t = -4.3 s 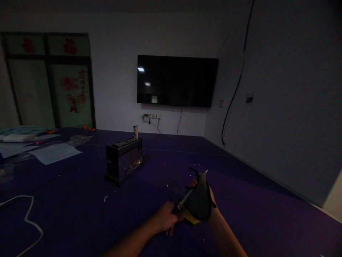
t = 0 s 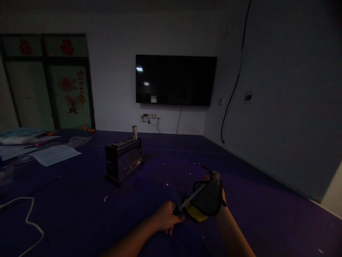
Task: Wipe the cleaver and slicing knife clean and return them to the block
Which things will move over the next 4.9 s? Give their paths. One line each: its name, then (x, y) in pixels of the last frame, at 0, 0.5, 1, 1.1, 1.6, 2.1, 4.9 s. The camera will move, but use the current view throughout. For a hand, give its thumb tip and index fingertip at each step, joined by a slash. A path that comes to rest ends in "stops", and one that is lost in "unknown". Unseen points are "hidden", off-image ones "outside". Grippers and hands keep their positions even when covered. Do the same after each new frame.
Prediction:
black-handled slicing knife: (187, 201) (182, 202) (150, 139) (134, 114) (117, 115) (121, 116) (202, 133)
yellow and grey cloth: hidden hidden (193, 203) (187, 204) (185, 208) (186, 207) (186, 219)
black knife block: (123, 161) (123, 161) (123, 161) (123, 161) (123, 161) (123, 161) (198, 166)
left hand: (187, 220)/(181, 222) (171, 193)/(179, 199) (145, 123)/(145, 129) (134, 99)/(133, 105) (119, 101)/(116, 107) (124, 106)/(122, 110) unknown

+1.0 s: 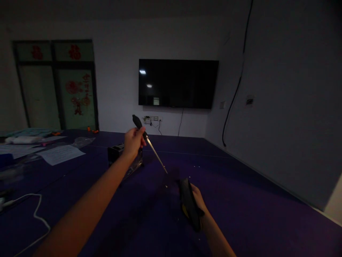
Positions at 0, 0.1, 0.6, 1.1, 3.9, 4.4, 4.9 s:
black-handled slicing knife: (149, 142) (136, 118) (120, 119) (123, 120) (198, 137) (207, 140) (214, 144)
yellow and grey cloth: (189, 205) (183, 206) (182, 209) (183, 209) (182, 220) stops
black knife block: (127, 163) (127, 163) (127, 163) (127, 163) (194, 169) (209, 171) (214, 172)
left hand: (145, 127)/(144, 133) (135, 105)/(134, 110) (121, 107)/(119, 112) (126, 110)/(124, 114) unknown
right hand: (182, 186)/(179, 187) (177, 190)/(175, 191) (172, 195)/(172, 200) (171, 195)/(172, 201) (204, 180)/(222, 170) (211, 179)/(235, 176) (215, 179)/(241, 179)

